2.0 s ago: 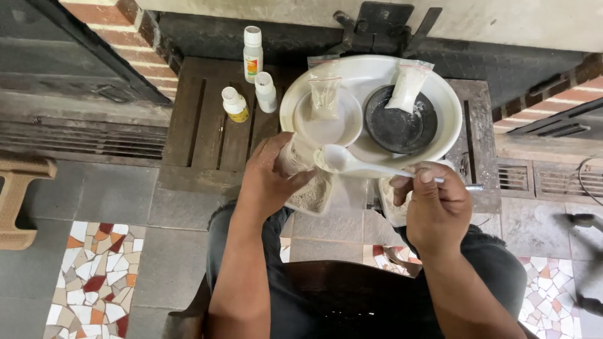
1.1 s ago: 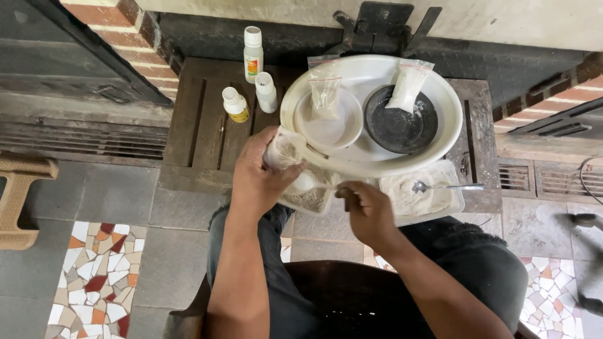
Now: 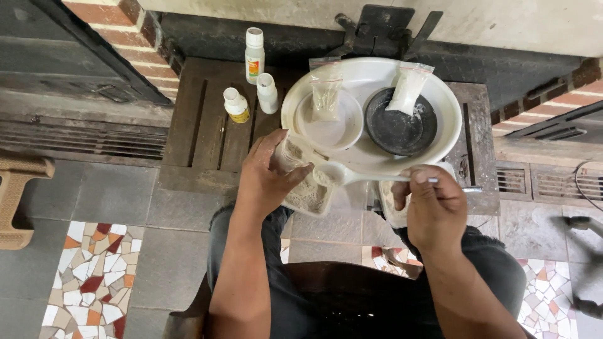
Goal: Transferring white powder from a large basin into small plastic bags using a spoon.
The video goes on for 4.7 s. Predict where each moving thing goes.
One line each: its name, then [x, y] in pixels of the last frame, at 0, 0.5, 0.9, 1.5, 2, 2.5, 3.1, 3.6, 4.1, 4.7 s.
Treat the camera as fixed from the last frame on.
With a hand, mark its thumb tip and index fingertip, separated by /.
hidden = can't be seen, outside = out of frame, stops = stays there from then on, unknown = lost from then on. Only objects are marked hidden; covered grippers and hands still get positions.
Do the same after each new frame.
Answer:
white plastic spoon: [363, 177] [355, 176] [363, 183] [327, 186] [328, 185] [347, 182] [368, 174] [369, 188] [325, 182] [334, 178]
small clear plastic bag of powder: [295, 153] [315, 163] [298, 155] [284, 152] [286, 152] [284, 150] [318, 164] [298, 155] [285, 150] [285, 150]
left hand: [310, 168]/[286, 136] [328, 183]/[310, 144] [321, 170]/[300, 135] [304, 165]/[282, 132] [303, 164]/[282, 132] [302, 164]/[280, 132] [333, 182]/[313, 145] [321, 170]/[299, 136] [306, 161]/[279, 131] [304, 161]/[278, 131]
right hand: [421, 174]/[411, 178] [376, 199]/[371, 201] [399, 204]/[387, 206] [342, 192]/[338, 191] [343, 188]/[338, 189] [380, 180]/[369, 182] [404, 193]/[395, 193] [411, 218]/[396, 218] [336, 187]/[333, 186] [354, 179]/[346, 181]

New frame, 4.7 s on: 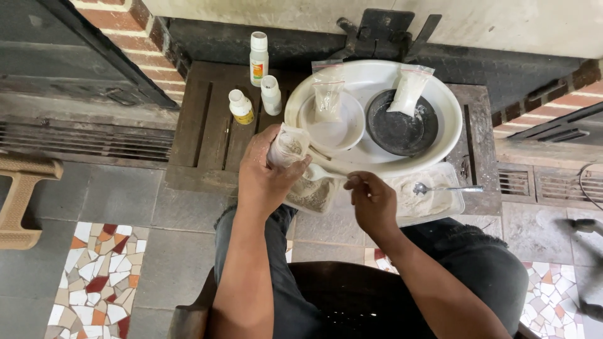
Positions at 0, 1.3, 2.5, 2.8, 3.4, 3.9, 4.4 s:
white plastic spoon: [336, 176] [359, 185] [329, 190] [332, 189] [346, 179] [374, 171] [357, 179]
small clear plastic bag of powder: [288, 148] [288, 147] [292, 151] [292, 150] [292, 150] [307, 155] [316, 160]
left hand: [307, 159]/[282, 129] [308, 159]/[279, 129] [310, 162]/[286, 129] [309, 162]/[287, 130] [310, 161]/[286, 130] [323, 169]/[302, 137] [331, 174]/[309, 142]
right hand: [356, 178]/[348, 179] [392, 200]/[385, 201] [339, 200]/[333, 203] [340, 198]/[338, 199] [369, 182]/[361, 183] [429, 180]/[417, 182] [382, 207]/[375, 213]

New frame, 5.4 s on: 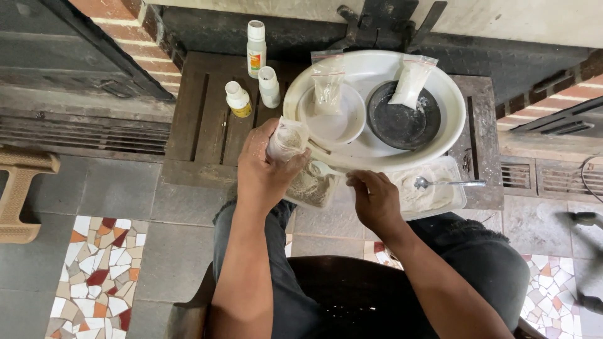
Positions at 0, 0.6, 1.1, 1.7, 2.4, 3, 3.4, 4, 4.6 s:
white plastic spoon: [339, 173] [379, 163] [357, 174] [326, 181] [326, 187] [327, 180] [329, 178] [354, 174] [377, 163]
small clear plastic bag of powder: [287, 140] [301, 146] [321, 156] [285, 138] [285, 139] [287, 141] [287, 142] [287, 140] [318, 154]
left hand: [306, 153]/[280, 123] [318, 160]/[295, 128] [337, 169]/[315, 137] [303, 152]/[276, 121] [304, 154]/[277, 122] [306, 155]/[279, 122] [304, 153]/[280, 121] [306, 153]/[279, 122] [335, 169]/[314, 133]
right hand: [354, 176]/[348, 180] [435, 169]/[420, 171] [374, 204]/[370, 205] [339, 184]/[337, 182] [333, 200]/[331, 203] [334, 192]/[330, 196] [338, 187]/[335, 187] [385, 176]/[375, 175] [416, 181]/[409, 183]

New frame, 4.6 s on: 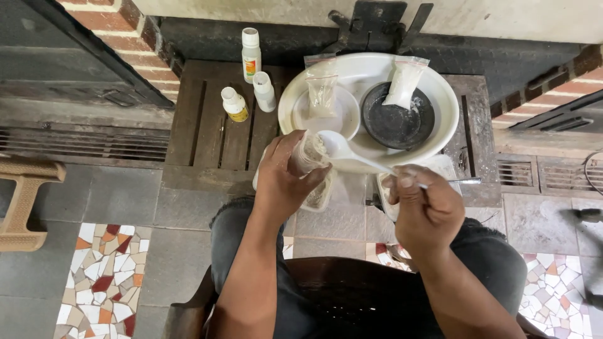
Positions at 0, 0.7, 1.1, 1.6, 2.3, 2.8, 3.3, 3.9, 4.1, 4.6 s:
white plastic spoon: [366, 161] [342, 183] [311, 179] [321, 181] [331, 173] [365, 165] [347, 170] [323, 183] [330, 177] [327, 179]
small clear plastic bag of powder: [310, 154] [273, 140] [278, 142] [278, 142] [277, 141] [281, 144] [307, 155] [278, 143] stops
left hand: [327, 169]/[305, 134] [295, 152]/[265, 124] [296, 154]/[268, 124] [296, 153]/[268, 124] [296, 153]/[267, 124] [300, 155]/[273, 125] [323, 168]/[300, 136] [295, 154]/[269, 125] stops
right hand: [404, 178]/[397, 180] [360, 189]/[351, 188] [316, 193]/[316, 191] [327, 192]/[324, 192] [354, 178]/[346, 178] [421, 174]/[409, 171] [368, 197]/[363, 198] [336, 186]/[332, 186] [342, 182]/[338, 182] [342, 182]/[339, 185]

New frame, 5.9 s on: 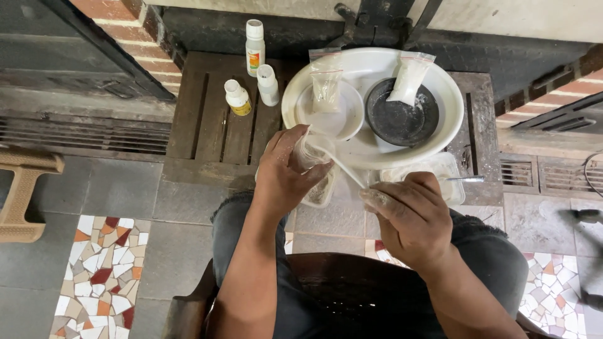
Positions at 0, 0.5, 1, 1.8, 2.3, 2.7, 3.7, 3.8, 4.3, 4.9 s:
white plastic spoon: [346, 169] [342, 173] [325, 174] [376, 157] [348, 165] [332, 176] hidden hidden hidden hidden
small clear plastic bag of powder: [312, 152] [277, 134] [282, 137] [297, 139] [312, 148] [283, 136] [295, 142] [297, 137] [316, 129] [317, 141]
left hand: [327, 166]/[309, 132] [298, 145]/[269, 116] [300, 149]/[273, 119] [314, 152]/[290, 124] [327, 160]/[306, 129] [303, 144]/[271, 117] [315, 146]/[284, 119] [318, 145]/[285, 118] [339, 164]/[290, 118] [335, 158]/[313, 124]
right hand: [365, 194]/[363, 198] [361, 178]/[354, 178] [339, 179]/[338, 179] [430, 164]/[417, 164] [367, 189]/[363, 195] [345, 183]/[343, 183] [311, 148]/[318, 150] [310, 142]/[318, 148] [337, 118]/[341, 131] [325, 149]/[332, 141]

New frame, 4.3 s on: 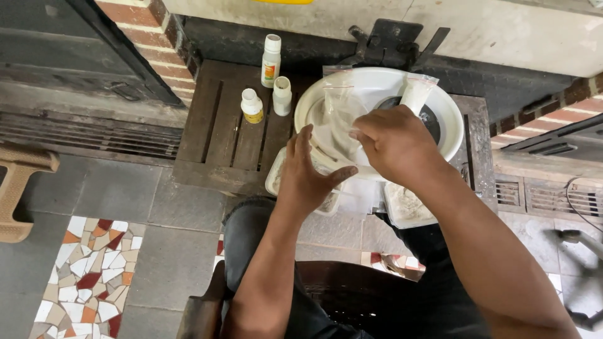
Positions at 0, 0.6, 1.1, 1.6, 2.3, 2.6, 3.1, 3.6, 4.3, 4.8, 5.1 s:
small clear plastic bag of powder: [337, 137] [339, 149] [346, 137] [358, 144] [353, 158] [351, 157] [346, 159] [325, 147] [314, 146] [309, 143] [308, 143]
left hand: [357, 171]/[310, 127] [352, 166]/[333, 133] [361, 181]/[312, 120] [371, 186]/[317, 119] [364, 171]/[345, 138] [366, 172]/[344, 136] [360, 178]/[343, 138] [348, 162]/[324, 127] [337, 156]/[309, 122] [330, 154]/[301, 123] [330, 153]/[300, 121]
right hand: [358, 128]/[361, 141] [348, 156]/[356, 149] [376, 112]/[385, 139] [376, 129]/[384, 145] [369, 146]/[369, 154] [357, 162]/[359, 158] [355, 170]/[355, 174] [364, 192]/[369, 174] [348, 200]/[348, 190] [339, 185]/[336, 183] [344, 182]/[341, 186]

